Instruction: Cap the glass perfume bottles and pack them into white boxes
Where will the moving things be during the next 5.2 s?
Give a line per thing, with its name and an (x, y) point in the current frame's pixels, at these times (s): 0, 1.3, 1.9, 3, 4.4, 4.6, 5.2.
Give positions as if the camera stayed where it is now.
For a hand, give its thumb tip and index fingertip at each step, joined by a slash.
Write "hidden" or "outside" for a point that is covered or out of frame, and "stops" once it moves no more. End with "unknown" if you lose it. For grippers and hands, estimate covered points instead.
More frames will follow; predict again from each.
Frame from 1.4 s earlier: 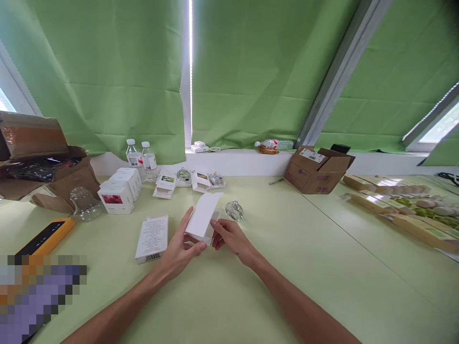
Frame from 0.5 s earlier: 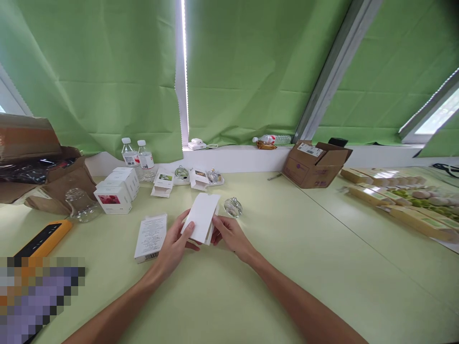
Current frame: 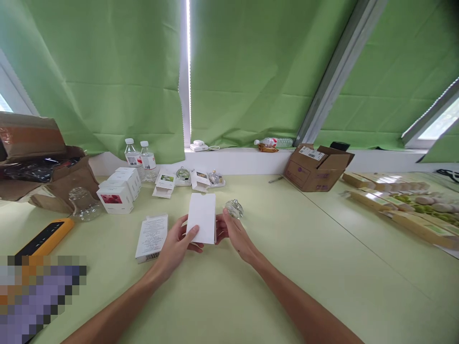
white cardboard inner box insert: (202, 218) (199, 231) (201, 235) (202, 233) (209, 217) (210, 217) (222, 203)
white perfume box with printed text: (152, 237) (152, 237) (152, 237) (160, 235) (172, 247) (173, 245) (182, 235)
left hand: (198, 226)/(196, 215) (192, 222)/(194, 214) (192, 222)/(193, 216) (177, 221)/(169, 217) (189, 239)/(181, 211) (190, 235)/(180, 209) (194, 231)/(187, 218)
right hand: (224, 212)/(210, 228) (208, 232)/(206, 238) (208, 233)/(207, 229) (211, 230)/(210, 227) (218, 217)/(217, 214) (218, 217)/(217, 214) (231, 208)/(231, 206)

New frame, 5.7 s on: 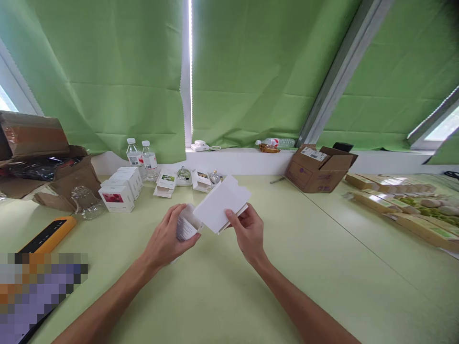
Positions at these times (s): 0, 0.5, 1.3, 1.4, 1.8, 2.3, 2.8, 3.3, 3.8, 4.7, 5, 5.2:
white cardboard inner box insert: (222, 204) (220, 205) (216, 209) (216, 208) (217, 206) (217, 206) (215, 208) (215, 208) (214, 209) (214, 214) stops
white perfume box with printed text: (184, 230) (188, 237) stops
left hand: (195, 233)/(188, 207) (200, 241)/(193, 211) (200, 242)/(195, 212) (201, 243)/(196, 214) (199, 241)/(192, 210) stops
right hand: (230, 210)/(232, 209) (228, 212)/(230, 209) (224, 217)/(227, 207) (224, 215)/(227, 206) (224, 212)/(226, 206) (223, 212)/(225, 208) (221, 214)/(223, 208) (222, 214)/(223, 208) (219, 217)/(221, 210) (213, 225)/(211, 223) stops

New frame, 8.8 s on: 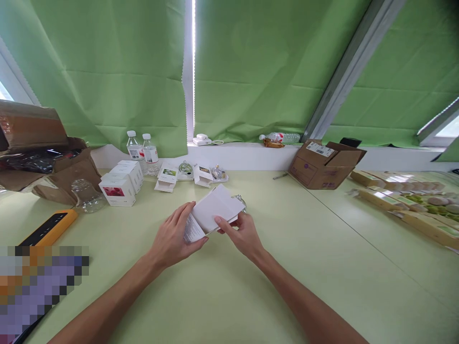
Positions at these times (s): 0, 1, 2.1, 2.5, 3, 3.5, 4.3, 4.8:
right hand: (217, 218)/(217, 217) (217, 219)/(216, 218) (212, 224)/(210, 224) (212, 224)/(210, 220) (213, 224)/(212, 224) (214, 222)/(213, 224) (214, 218)/(212, 222) (214, 217)/(215, 227)

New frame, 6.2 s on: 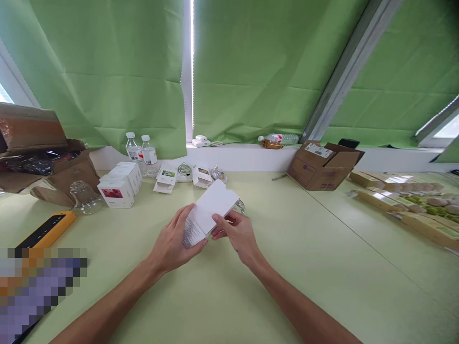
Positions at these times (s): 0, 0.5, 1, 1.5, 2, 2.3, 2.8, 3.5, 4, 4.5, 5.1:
white cardboard inner box insert: (214, 204) (214, 205) (216, 206) (223, 198) (217, 206) (216, 206) (215, 207) (213, 210) (211, 212) (211, 212) (206, 215)
right hand: (216, 215)/(214, 219) (216, 216)/(214, 222) (220, 213)/(220, 211) (224, 208)/(222, 207) (219, 214)/(220, 215) (218, 213)/(219, 213) (216, 216)/(218, 216) (215, 218)/(217, 220) (215, 215)/(214, 221) (222, 211)/(221, 210) (216, 216)/(215, 218)

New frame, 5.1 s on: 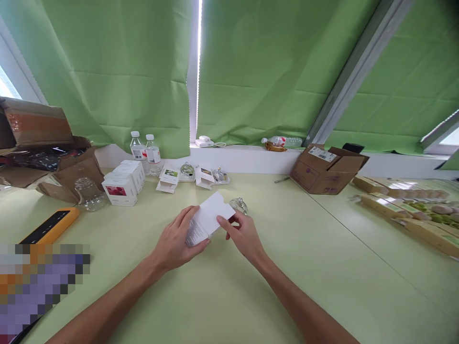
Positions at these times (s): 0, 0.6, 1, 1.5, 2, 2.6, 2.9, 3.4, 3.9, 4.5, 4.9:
right hand: (220, 217)/(218, 219) (218, 219)/(217, 220) (217, 221)/(215, 220) (216, 222)/(214, 227) (218, 220)/(216, 217) (218, 222)/(209, 218) (216, 226)/(206, 222) (212, 230)/(205, 223) (211, 231)/(201, 224) (210, 232)/(204, 238) (211, 232)/(205, 239)

